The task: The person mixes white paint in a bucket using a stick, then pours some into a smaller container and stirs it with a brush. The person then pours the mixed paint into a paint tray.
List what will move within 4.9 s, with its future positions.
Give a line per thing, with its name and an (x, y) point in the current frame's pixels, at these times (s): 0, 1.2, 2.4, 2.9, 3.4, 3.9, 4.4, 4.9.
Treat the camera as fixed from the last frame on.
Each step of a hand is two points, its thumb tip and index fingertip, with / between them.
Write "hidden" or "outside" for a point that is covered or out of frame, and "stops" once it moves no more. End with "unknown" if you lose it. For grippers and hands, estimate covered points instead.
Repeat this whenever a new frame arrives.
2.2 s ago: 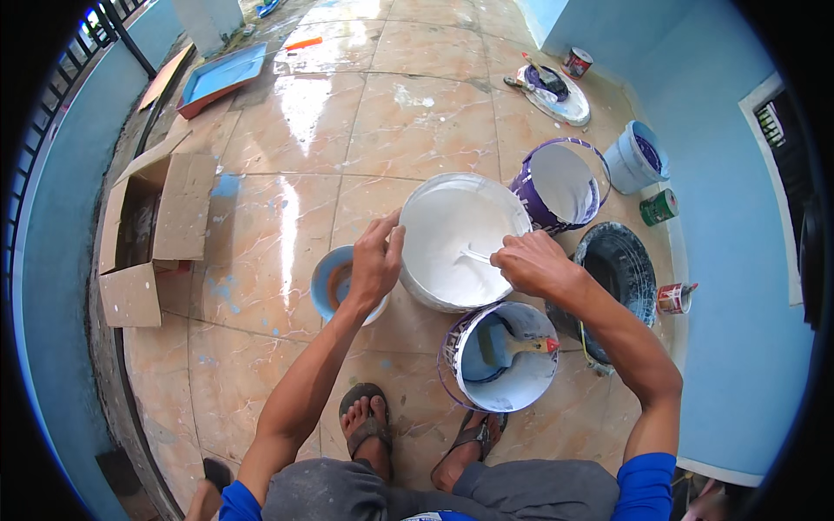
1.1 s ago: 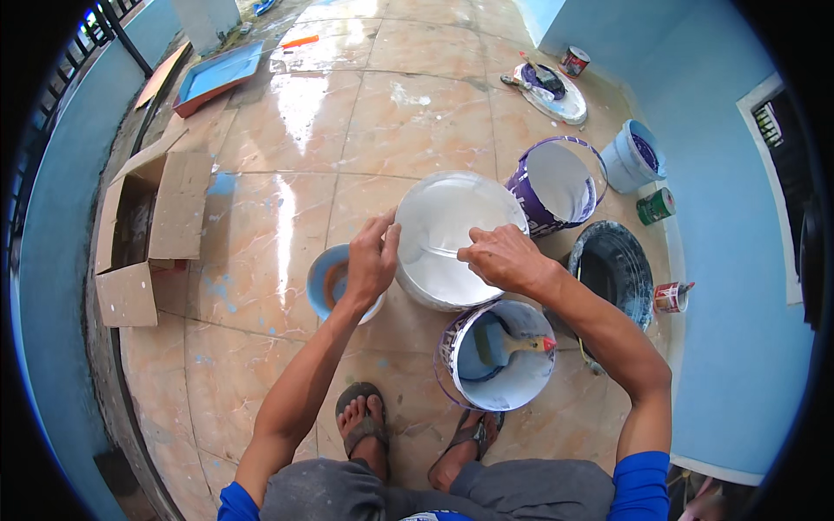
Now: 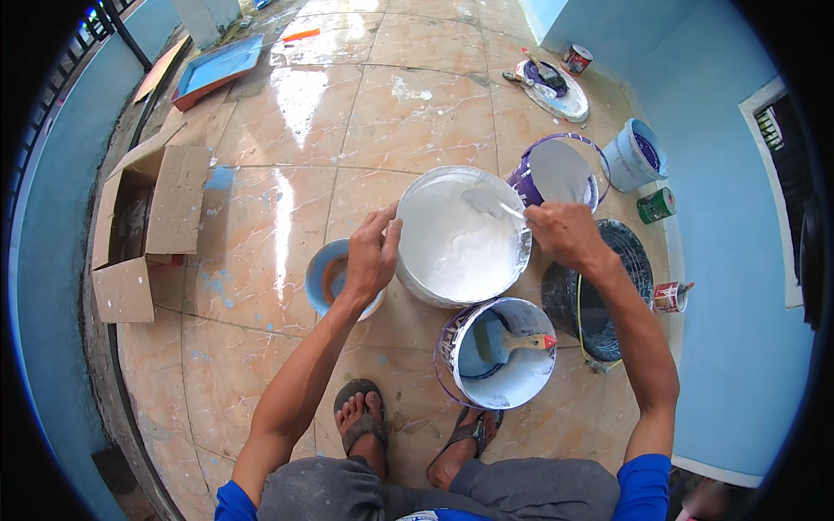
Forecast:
white slotted spoon with blue handle: (506, 208) (459, 273) (476, 250) (513, 221) (500, 215) (483, 256) (493, 211) (499, 255)
right hand: (530, 226)/(534, 225) (485, 268)/(486, 268) (515, 263)/(514, 259) (549, 250)/(547, 243) (531, 240)/(532, 239) (508, 253)/(511, 252) (523, 231)/(527, 227) (510, 259)/(516, 255)

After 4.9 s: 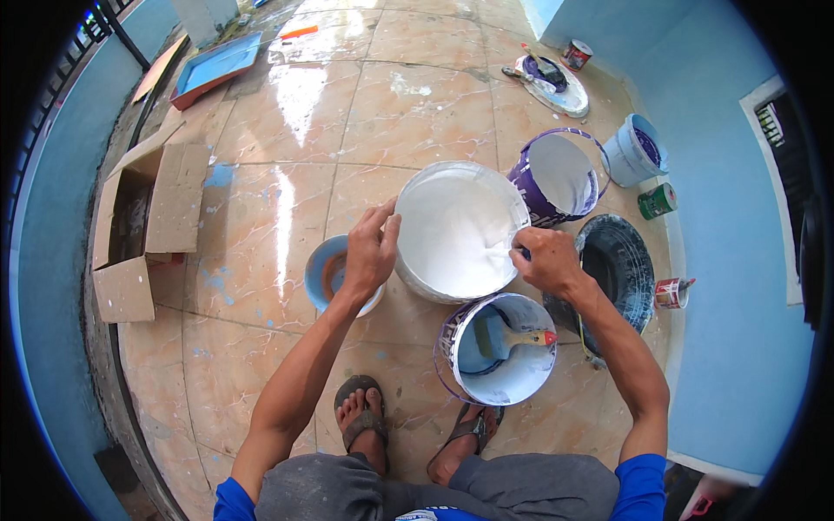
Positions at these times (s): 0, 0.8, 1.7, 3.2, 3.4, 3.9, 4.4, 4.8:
white slotted spoon with blue handle: (502, 250) (495, 224) (489, 202) (501, 234) (508, 264) (461, 263) (500, 211) (505, 264)
right hand: (513, 254)/(519, 251) (514, 239)/(516, 237) (514, 223)/(521, 222) (521, 244)/(526, 242) (514, 263)/(520, 259) (493, 262)/(496, 260) (523, 228)/(525, 227) (510, 267)/(514, 262)

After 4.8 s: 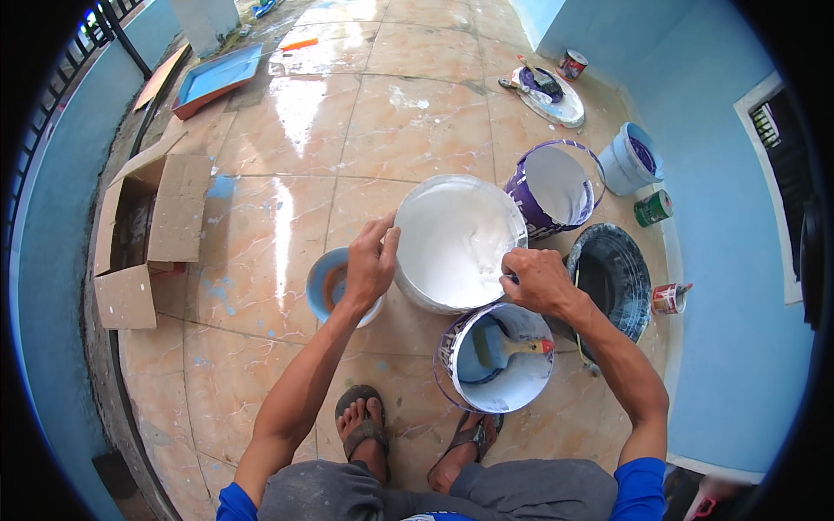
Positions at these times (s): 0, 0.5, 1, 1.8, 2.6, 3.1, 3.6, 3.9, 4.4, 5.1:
white slotted spoon with blue handle: (503, 275) (486, 214) (489, 278) (497, 259) (500, 215) (490, 285) (497, 214) (480, 241) (473, 244) (490, 272)
right hand: (508, 278)/(512, 272) (514, 241)/(519, 239) (505, 277)/(509, 272) (515, 263)/(519, 262) (522, 237)/(527, 235) (507, 281)/(512, 277) (517, 235)/(526, 232) (494, 251)/(503, 248) (504, 259)/(511, 254) (505, 273)/(512, 270)

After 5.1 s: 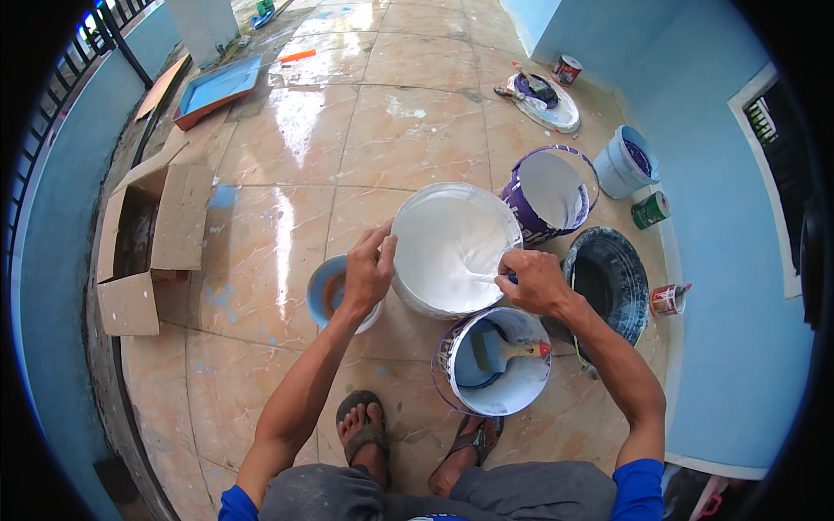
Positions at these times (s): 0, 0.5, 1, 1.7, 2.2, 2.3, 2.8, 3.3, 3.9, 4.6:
white slotted spoon with blue handle: (486, 277) (493, 221) (482, 289) (497, 249) (471, 285) (467, 265) (484, 259) (466, 245) (477, 270) (495, 233)
orange and blue water dipper: (335, 293) (335, 293) (335, 293) (335, 293) (335, 293) (335, 293) (335, 293) (352, 297) (336, 282) (437, 260)
left hand: (392, 240)/(394, 221) (392, 240)/(394, 220) (391, 238)/(394, 220) (390, 239)/(393, 223) (391, 236)/(395, 220) (392, 237)/(395, 221) (345, 269)/(336, 243) (334, 345)/(333, 352) (323, 348)/(322, 353) (393, 341)/(385, 336)
right hand: (501, 278)/(508, 274) (514, 241)/(521, 240) (498, 289)/(502, 285) (514, 257)/(516, 255) (494, 281)/(499, 278) (493, 270)/(498, 265) (501, 268)/(503, 265) (499, 269)/(500, 268) (485, 287)/(489, 282) (505, 255)/(505, 256)

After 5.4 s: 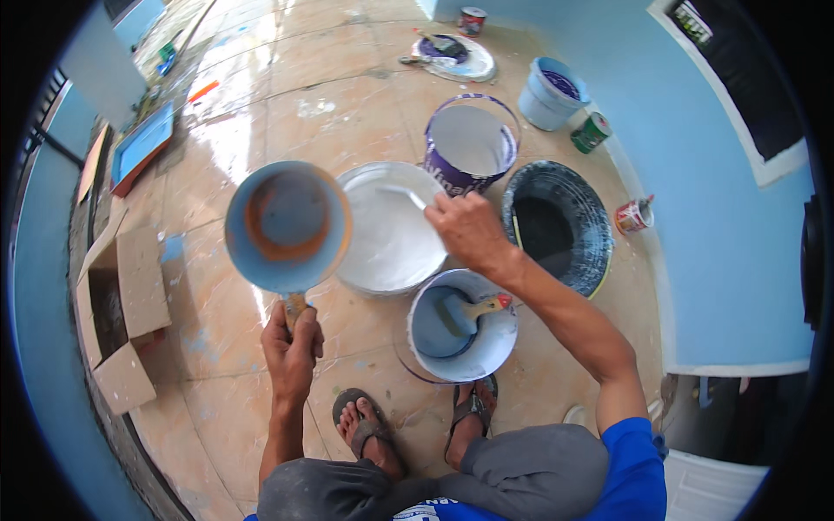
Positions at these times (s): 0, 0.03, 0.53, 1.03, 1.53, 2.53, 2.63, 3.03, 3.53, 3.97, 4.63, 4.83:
white slotted spoon with blue handle: (413, 197) (417, 205) (414, 213) (411, 235) hidden hidden hidden (425, 234) stops
orange and blue water dipper: (288, 229) (291, 227) (340, 202) (359, 209) (619, 219) (676, 160) (628, 156) (245, 298) (253, 330) (253, 346) (251, 359) (250, 360)
wooden paintbrush with red tip: (472, 310) (472, 310) (472, 310) (472, 310) (472, 310) (472, 310) (472, 310) (472, 310) (461, 319) (479, 324) (265, 346) (267, 344)
left hand: (309, 309)/(310, 314) (309, 307)/(310, 312) (322, 289)/(322, 296) (339, 295)/(336, 299) (526, 242)/(528, 231) (432, 194)/(427, 198) (361, 225)/(363, 217) (253, 371)/(257, 360) (300, 384)/(295, 361) (308, 389)/(305, 372) (312, 392)/(310, 379) (307, 392)/(305, 379)
right hand: (442, 220)/(441, 220) (442, 226)/(441, 225) (443, 251)/(443, 251) (424, 254)/(424, 254) (401, 269)/(401, 255) (414, 247)/(415, 243) (421, 244)/(426, 239) (458, 238)/(467, 224) (490, 311)/(490, 307) (532, 319)/(536, 301) (299, 339)/(290, 333) (300, 341)/(294, 334)

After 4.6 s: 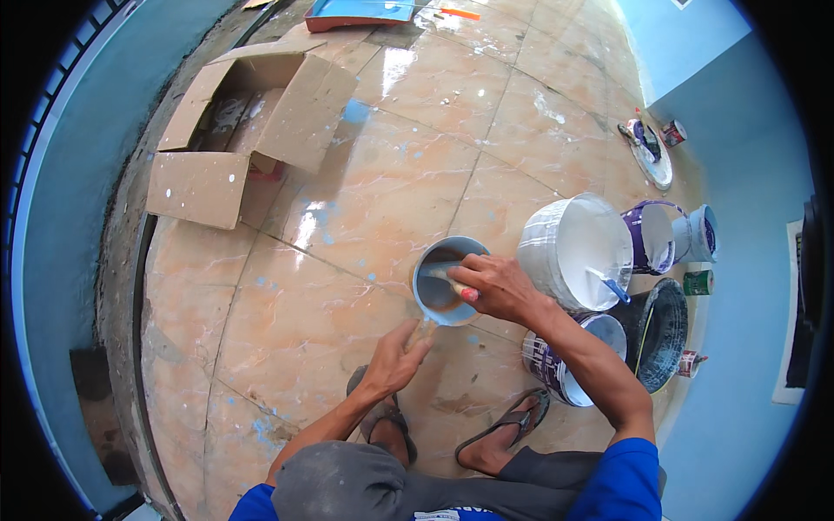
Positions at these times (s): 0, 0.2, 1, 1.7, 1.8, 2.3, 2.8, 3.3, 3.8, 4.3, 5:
wooden paintbrush with red tip: (450, 277) (448, 276) (438, 298) (445, 281) (452, 285) (453, 285) (460, 283) (464, 281) (460, 281) (457, 280) (452, 280)
right hand: (461, 290)/(460, 279) (456, 291)/(459, 282) (448, 307)/(450, 298) (455, 294)/(460, 289) (460, 294)/(464, 288) (464, 300)/(460, 294) (458, 296)/(457, 286) (460, 288)/(459, 279) (459, 289)/(460, 282) (460, 288)/(462, 281) (465, 303)/(460, 294)

